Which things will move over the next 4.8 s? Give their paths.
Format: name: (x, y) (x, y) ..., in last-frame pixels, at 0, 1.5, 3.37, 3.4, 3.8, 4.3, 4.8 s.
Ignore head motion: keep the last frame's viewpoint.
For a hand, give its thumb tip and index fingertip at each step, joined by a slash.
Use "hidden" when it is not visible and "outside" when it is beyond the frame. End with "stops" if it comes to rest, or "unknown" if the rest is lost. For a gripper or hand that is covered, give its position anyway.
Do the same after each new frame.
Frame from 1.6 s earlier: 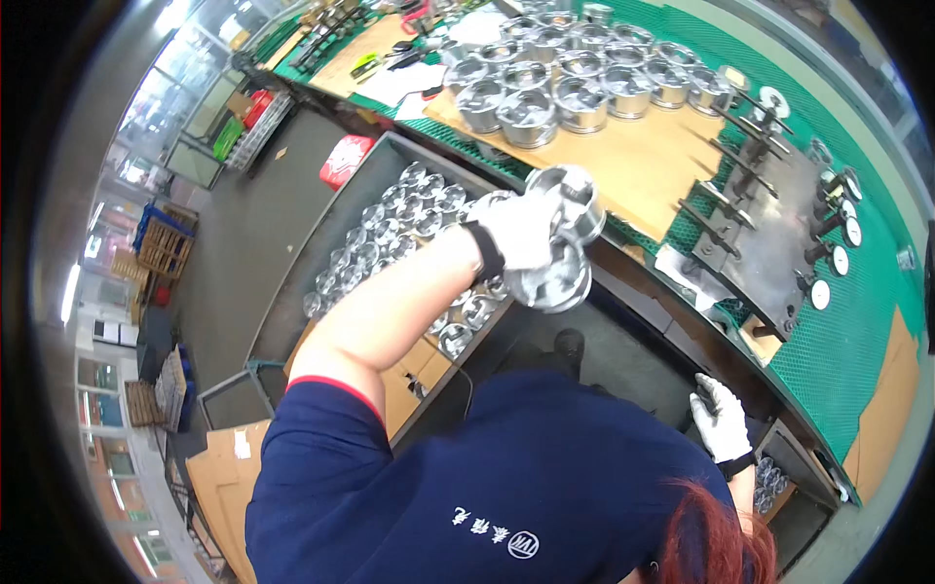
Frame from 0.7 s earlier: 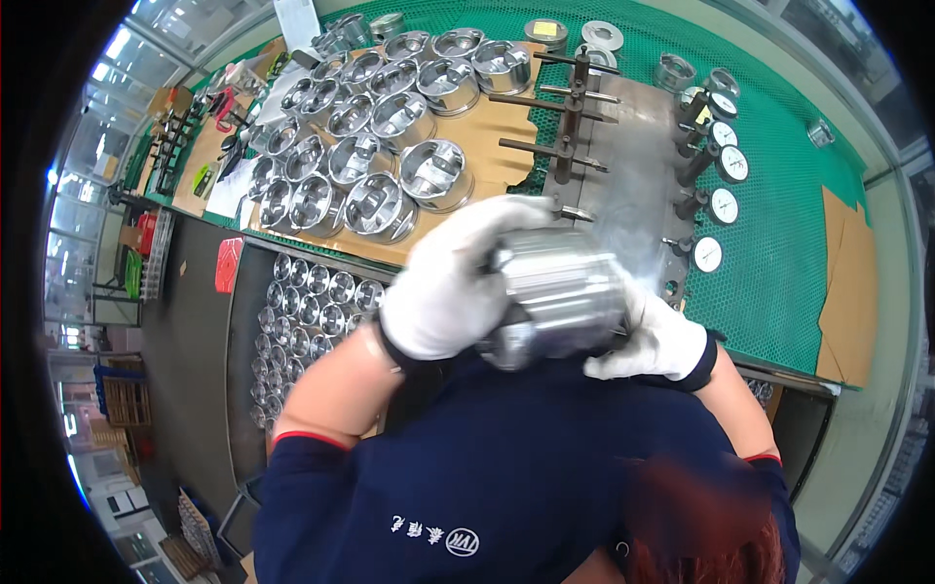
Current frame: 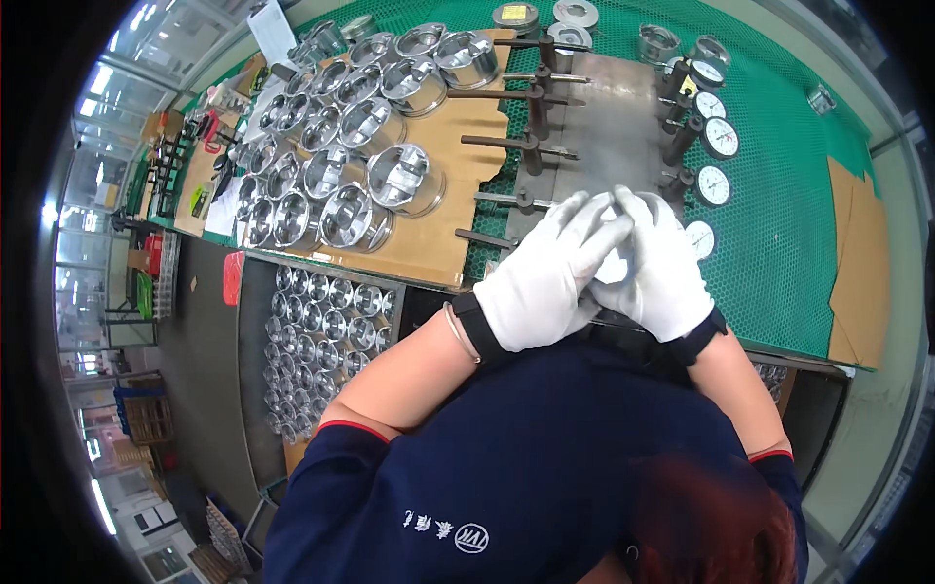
shiny metal piston: (614, 255) (623, 233) (807, 251) (819, 245) (739, 145) (736, 129) (736, 129)
shiny metal piston: (355, 219) (355, 219) (355, 219) (355, 219) (352, 218) (346, 214) (476, 234)
left hand: (592, 293)/(633, 217) (593, 283)/(611, 219) (598, 226)/(603, 157) (563, 204)/(558, 139) (382, 239)/(341, 201) (375, 203)/(351, 204) (444, 204)/(472, 218)
right hand: (599, 283)/(624, 193) (631, 308)/(646, 269) (808, 256)/(793, 225) (824, 250)/(809, 221) (738, 153)/(731, 156) (767, 185)/(759, 184) (661, 279)/(654, 214)

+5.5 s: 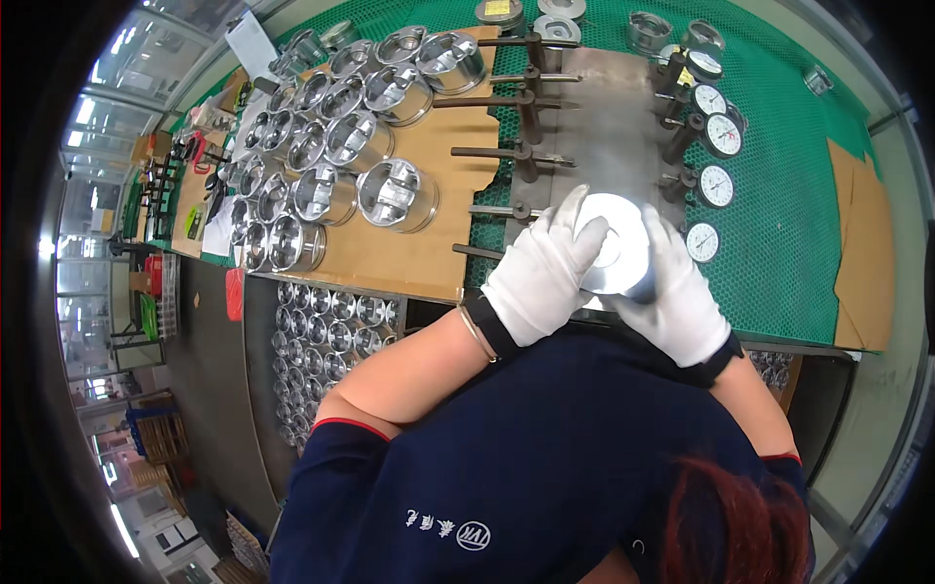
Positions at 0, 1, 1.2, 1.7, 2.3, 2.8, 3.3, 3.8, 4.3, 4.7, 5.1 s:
shiny metal piston: (611, 245) (624, 215) (625, 216) (627, 224) (789, 172) (761, 144) stops
shiny metal piston: (397, 194) (397, 194) (397, 194) (397, 194) (397, 194) (397, 194) (397, 194) (397, 194) (397, 191) (401, 202) (548, 260)
piston with yellow note: (679, 67) (679, 67) (679, 67) (679, 67) (679, 67) (679, 67) (677, 64) (747, 52) stops
left hand: (586, 286)/(601, 225) (601, 245)/(615, 196) (599, 245)/(617, 196) (607, 249)/(599, 198) (561, 254)/(552, 205) (536, 296)/(510, 264) (541, 297)/(510, 270) (496, 283)/(473, 256) (434, 213)/(394, 177) (394, 190)/(380, 189) (481, 207)/(519, 214)
right hand: (617, 291)/(645, 211) (623, 297)/(640, 247) (626, 294)/(641, 247) (629, 301)/(659, 228) (794, 178)/(785, 186) (769, 124)/(779, 128) (673, 84)/(666, 48) (742, 62)/(748, 34) (805, 121)/(804, 98) (801, 240)/(797, 206) (587, 340)/(617, 201)

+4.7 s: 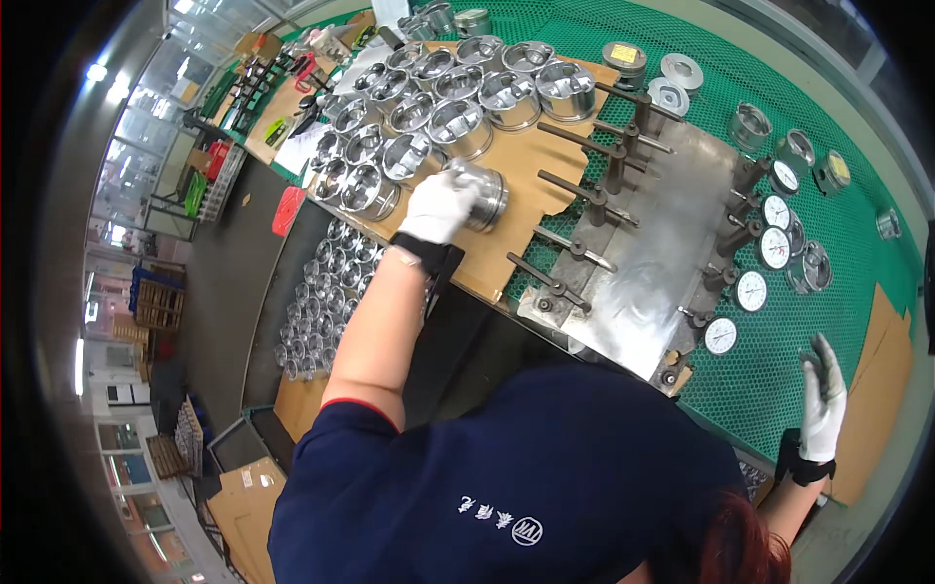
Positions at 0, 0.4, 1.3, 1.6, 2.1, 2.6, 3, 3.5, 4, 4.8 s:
shiny metal piston: (478, 197) (586, 299) (660, 290) (664, 285) (665, 284) (809, 369) (830, 308) (834, 300) stops
shiny metal piston: (412, 158) (412, 158) (412, 158) (412, 158) (412, 158) (412, 158) (412, 158) (412, 159) (517, 243) (653, 300)
left hand: (476, 185)/(464, 178) (547, 234)/(576, 251) (631, 319)/(645, 284) (636, 312)/(645, 281) (640, 313)/(647, 277) (696, 357)/(723, 288) (548, 297)/(542, 253) (433, 175)/(411, 168) (481, 203)/(501, 219) (616, 327)/(633, 295)
right hand: (809, 368)/(818, 336) (588, 378)/(660, 272) (633, 359)/(672, 326) (634, 357)/(672, 323) (636, 356)/(675, 322) (818, 376)/(810, 351) (828, 311)/(822, 310) (840, 345)/(837, 338) (642, 358)/(668, 290) (626, 368)/(661, 325)

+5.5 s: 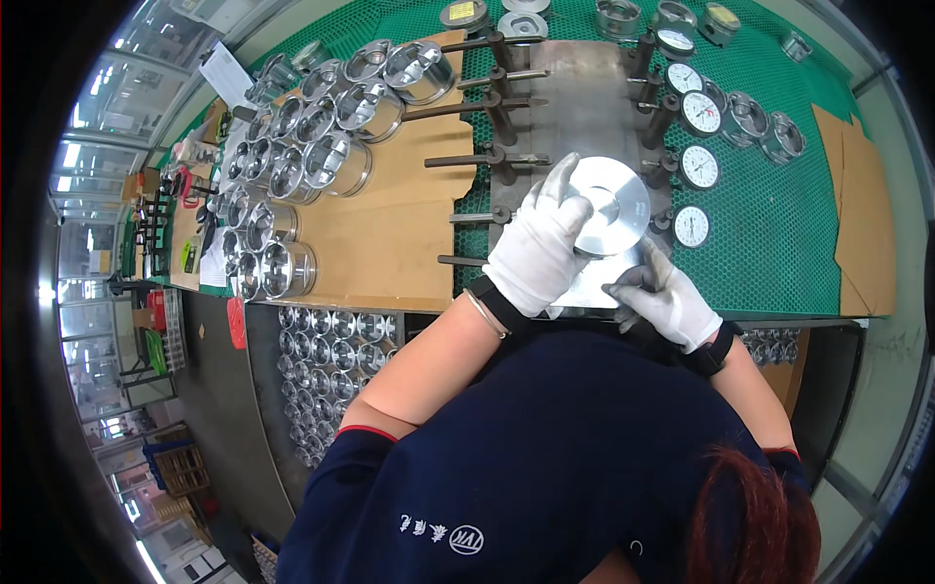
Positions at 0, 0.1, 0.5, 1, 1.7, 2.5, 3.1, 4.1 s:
shiny metal piston: (605, 207) (605, 207) (609, 235) (817, 200) (812, 152) stops
shiny metal piston: (288, 269) (288, 269) (288, 269) (288, 269) (288, 269) (376, 265) (583, 239) (605, 208)
left hand: (590, 254)/(587, 215) (589, 251)/(587, 214) (591, 251)/(587, 201) (566, 250)/(554, 185) (372, 266)/(325, 254) (348, 226)/(378, 239) (565, 285)/(575, 225) (599, 250)/(592, 212)
right hand: (616, 294)/(635, 237) (616, 293)/(636, 236) (626, 294)/(638, 224) (824, 209)/(811, 215) (821, 171)/(811, 168) (643, 255)/(626, 215) (590, 275)/(592, 181) (620, 291)/(636, 233)

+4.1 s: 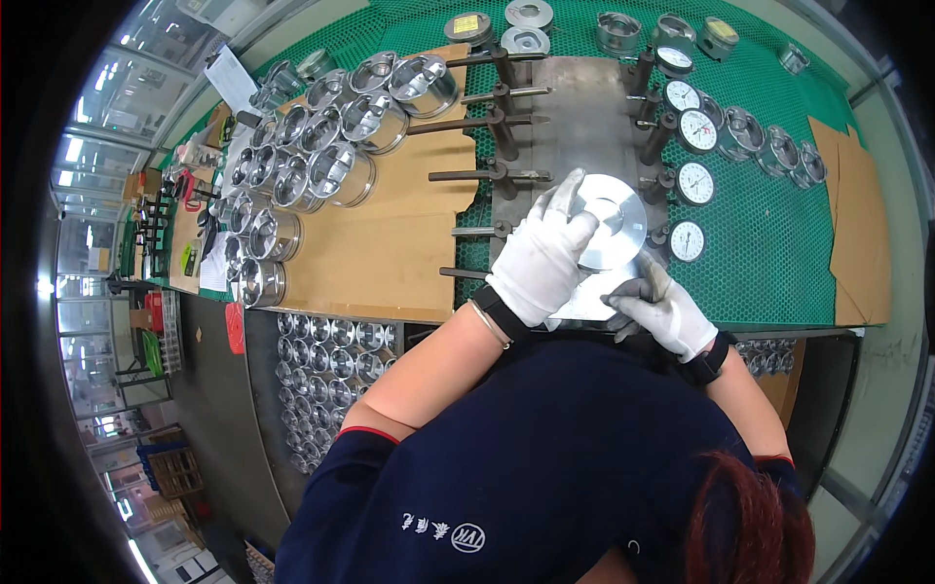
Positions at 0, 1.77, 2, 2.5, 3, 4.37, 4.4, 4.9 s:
shiny metal piston: (603, 223) (800, 217) (814, 207) stops
shiny metal piston: (342, 172) (342, 172) (342, 172) (348, 172) (359, 241) (597, 246) (599, 243) (604, 225)
shiny metal piston: (297, 178) (297, 178) (297, 178) (291, 181) (302, 231) (324, 235) stops
shiny metal piston: (324, 131) (324, 131) (324, 131) (326, 127) (341, 183) (366, 194) stops
left hand: (596, 264)/(590, 227) (425, 242)/(386, 216) (334, 183)/(305, 166) (358, 158)/(332, 130) (364, 225)/(357, 186) (578, 287)/(587, 236) (578, 284)/(588, 234) (580, 266)/(595, 223)
right hand: (617, 304)/(633, 247) (820, 207)/(812, 206) (825, 237)/(820, 231) (807, 347)/(806, 340) (805, 298)/(804, 288) (613, 308)/(629, 237) (617, 313)/(629, 251) (612, 303)/(630, 249)

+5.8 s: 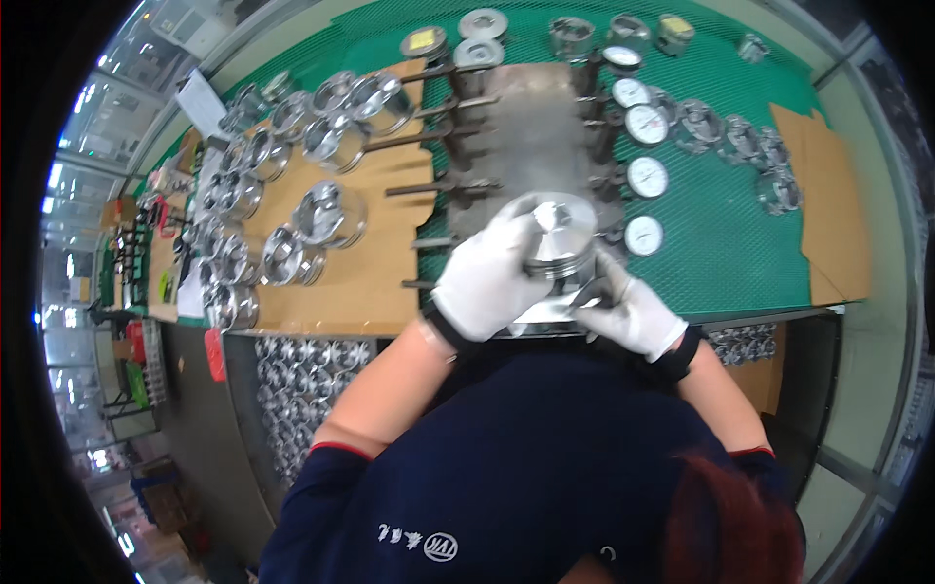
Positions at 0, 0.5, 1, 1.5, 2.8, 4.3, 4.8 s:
shiny metal piston: (560, 242) (759, 206) (743, 186) stops
shiny metal piston: (292, 257) (292, 257) (288, 248) (375, 293) (556, 229) (755, 259) (704, 184)
left hand: (543, 269)/(540, 225) (383, 219)/(345, 175) (310, 250)/(291, 242) (343, 273)/(361, 279) (539, 276)/(538, 240) (497, 199)/(467, 145) (351, 221)/(330, 212)
right hand: (576, 311)/(590, 243) (776, 210)/(761, 221) (754, 184)/(745, 187) (707, 219)/(698, 188) (579, 307)/(592, 253) (777, 250)/(746, 222) (711, 184)/(702, 192)

